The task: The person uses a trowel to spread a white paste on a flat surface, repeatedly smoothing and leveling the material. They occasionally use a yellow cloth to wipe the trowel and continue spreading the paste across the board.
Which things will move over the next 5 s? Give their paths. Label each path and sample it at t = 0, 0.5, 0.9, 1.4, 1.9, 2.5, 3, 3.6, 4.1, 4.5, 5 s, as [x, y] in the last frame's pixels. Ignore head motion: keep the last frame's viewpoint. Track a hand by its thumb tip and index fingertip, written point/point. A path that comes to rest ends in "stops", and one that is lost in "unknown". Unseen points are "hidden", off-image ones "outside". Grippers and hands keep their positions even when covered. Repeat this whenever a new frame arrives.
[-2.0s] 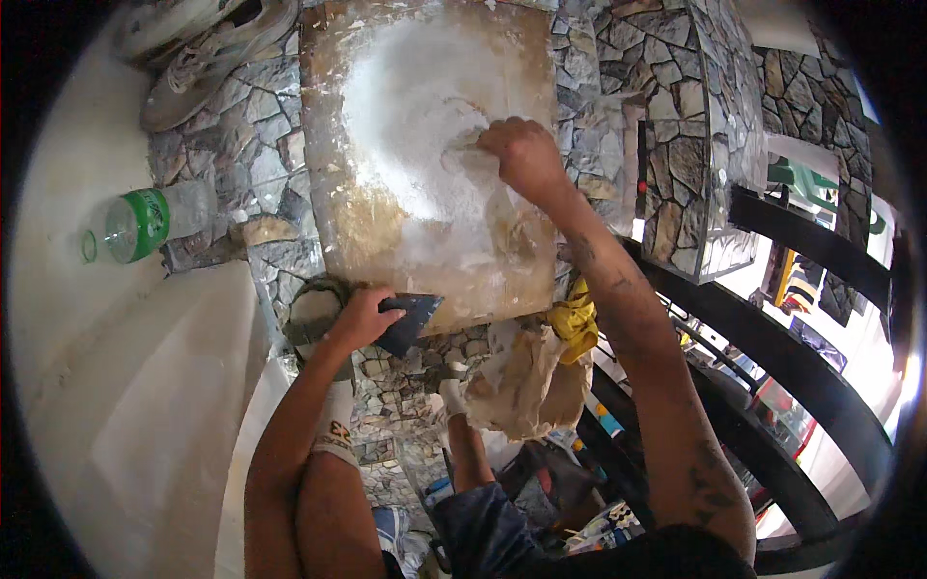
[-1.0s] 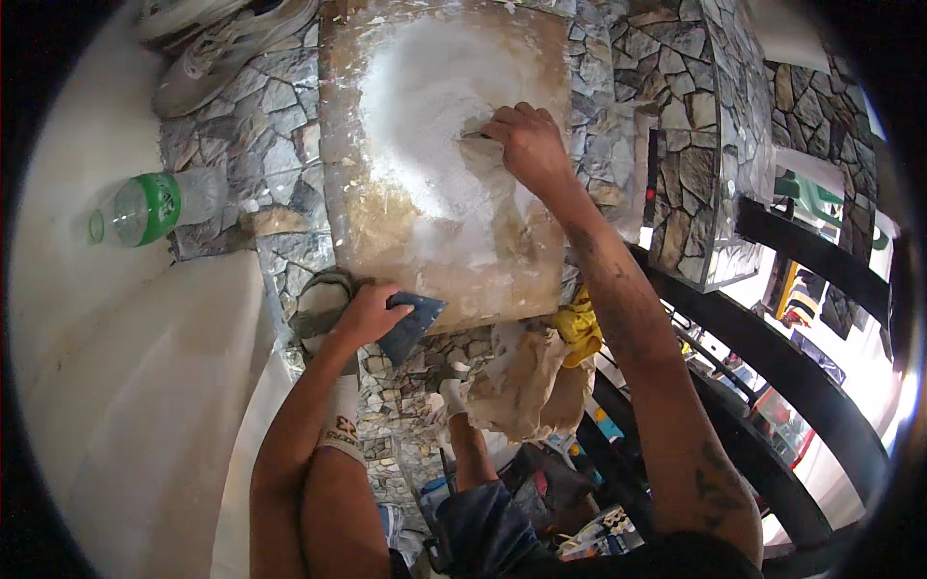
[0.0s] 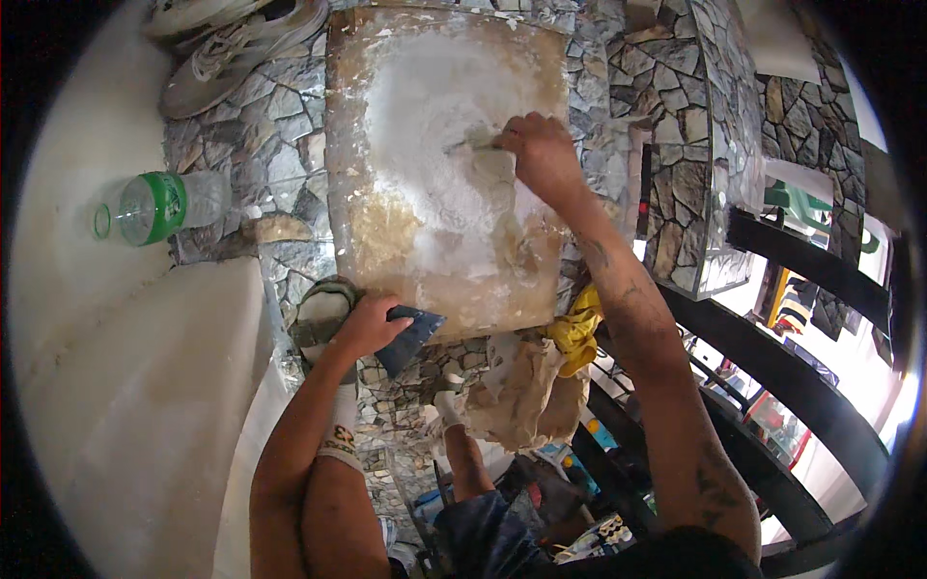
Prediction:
dark steel scraper blade: [484, 145] [510, 155] [496, 145] [496, 146] [493, 175] [498, 136] [498, 154] [519, 211] [525, 209] [514, 181] [511, 175]
blue steel scraper blade: [410, 337] [411, 335] [412, 336] [412, 335] [415, 335] [410, 337] [416, 336] [494, 201] [484, 163] [491, 180] [473, 179]
left hand: [411, 322]/[401, 307] [410, 323]/[402, 310] [410, 323]/[401, 313] [410, 322]/[402, 309] [412, 320]/[404, 308] [410, 324]/[403, 311] [414, 321]/[406, 307] [485, 219]/[472, 199] [481, 182]/[467, 165] [485, 190]/[475, 185] [473, 194]/[465, 185]
right hand: [515, 154]/[500, 148] [534, 168]/[516, 165] [519, 151]/[508, 149] [520, 158]/[504, 152] [516, 175]/[503, 171] [513, 156]/[501, 149] [518, 168]/[502, 159] [520, 201]/[525, 204] [537, 207]/[540, 215] [519, 187]/[524, 193] [521, 187]/[526, 195]

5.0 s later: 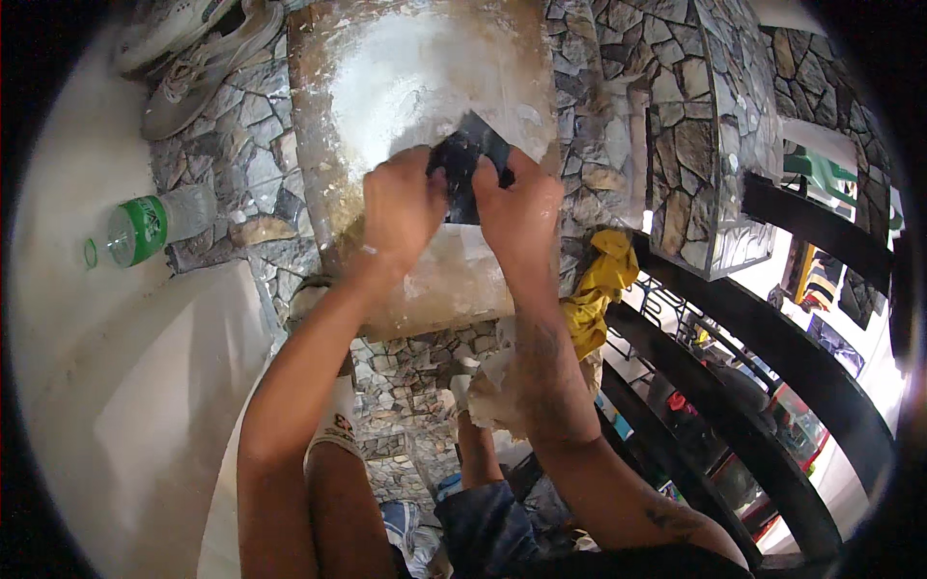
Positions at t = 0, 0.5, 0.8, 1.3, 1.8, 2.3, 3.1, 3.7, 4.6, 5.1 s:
dark steel scraper blade: [481, 153] [469, 193] [490, 151] [494, 163] [561, 182] [560, 189] [481, 154] [565, 193] [543, 216] [475, 162]
blue steel scraper blade: [442, 162] [423, 188] [442, 211] [459, 179] [413, 191] [391, 286] [394, 291] [400, 292] [400, 300] [405, 301]
left hand: [443, 178]/[434, 170] [451, 241]/[456, 227] [429, 236]/[432, 224] [452, 176]/[442, 173] [402, 193]/[389, 189] [383, 282]/[380, 271] [382, 288]/[380, 273] [386, 291]/[380, 273] [386, 297]/[373, 279] [394, 299]/[373, 276]
right hand: [492, 166]/[501, 173] [498, 211]/[493, 201] [523, 160]/[515, 151] [497, 219]/[488, 202] [583, 179]/[587, 179] [581, 183]/[582, 187] [505, 166]/[507, 159] [580, 183]/[584, 186] [553, 205]/[561, 207] [486, 182]/[487, 173]

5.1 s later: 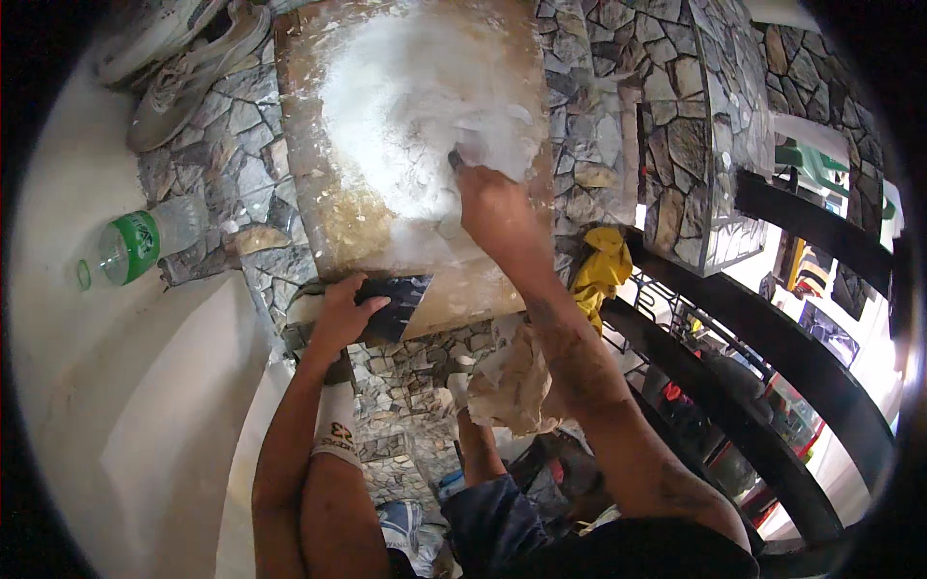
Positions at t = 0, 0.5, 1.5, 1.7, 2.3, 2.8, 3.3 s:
dark steel scraper blade: [458, 162] [528, 101] [464, 150] [482, 179] [491, 187] [474, 189] [479, 171]
blue steel scraper blade: [394, 305] [393, 304] [404, 210] [451, 180] [461, 186] [440, 197] [393, 190]
left hand: [382, 304]/[360, 281] [380, 304]/[358, 281] [400, 213]/[381, 208] [447, 187]/[420, 186] [448, 197]/[426, 205] [438, 209]/[420, 216] [423, 236]/[424, 221]
right hand: [470, 182]/[470, 172] [527, 84]/[532, 79] [488, 166]/[477, 152] [487, 172]/[492, 161] [500, 183]/[517, 179] [488, 195]/[504, 191] [521, 192]/[519, 171]

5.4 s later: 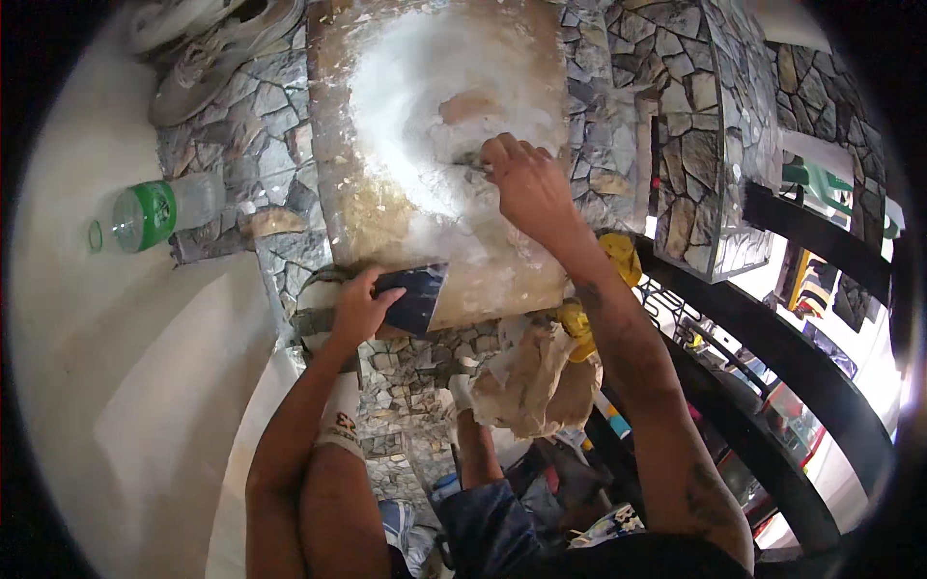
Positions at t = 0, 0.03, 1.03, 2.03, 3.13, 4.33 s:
dark steel scraper blade: [474, 162] [471, 162] [482, 170] [487, 148] [521, 138] [487, 155]
yellow cloth: [618, 261] [618, 261] [618, 261] [619, 291] [537, 216] [612, 246]
left hand: [401, 284]/[391, 271] [405, 288]/[393, 276] [403, 288]/[391, 273] [456, 142]/[457, 135] [500, 130]/[506, 134] [466, 180]/[478, 159]
right hand: [503, 179]/[496, 172] [505, 176]/[500, 169] [548, 238]/[571, 204] [641, 282]/[636, 267] [534, 158]/[547, 136] [503, 169]/[506, 150]

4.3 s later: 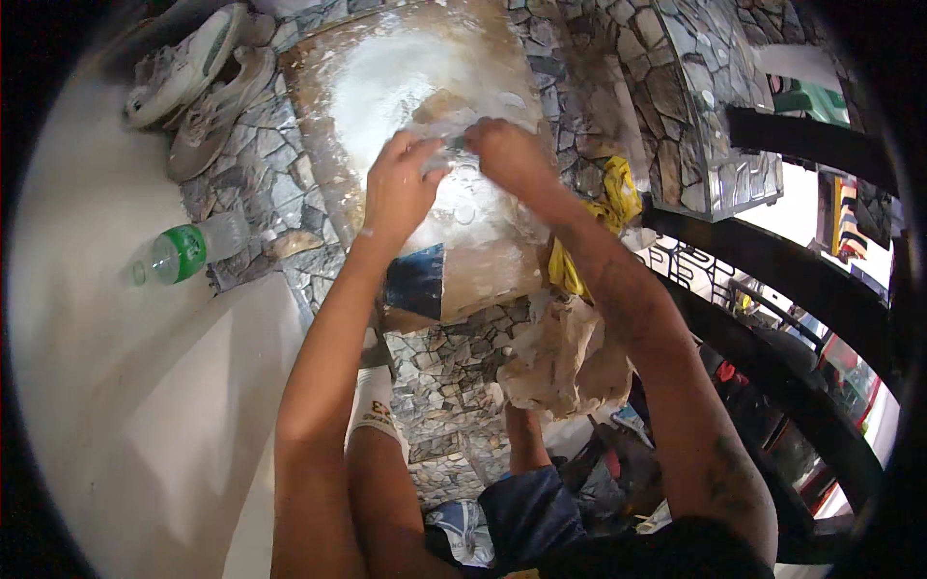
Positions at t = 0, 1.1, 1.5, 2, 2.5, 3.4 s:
dark steel scraper blade: [453, 148] [435, 151] [461, 130] [442, 143] [509, 168] [487, 193]
blue steel scraper blade: [416, 282] [420, 282] [426, 283] [396, 260] [380, 230] [435, 193]
left hand: [432, 175]/[436, 153] [414, 303]/[383, 266] [409, 297]/[382, 267] [382, 262]/[383, 260] [373, 230]/[368, 222] [434, 202]/[422, 195]
right hand: [472, 157]/[471, 139] [466, 163]/[449, 160] [476, 148]/[452, 140] [467, 152]/[453, 145] [505, 159]/[517, 155] [492, 191]/[503, 188]

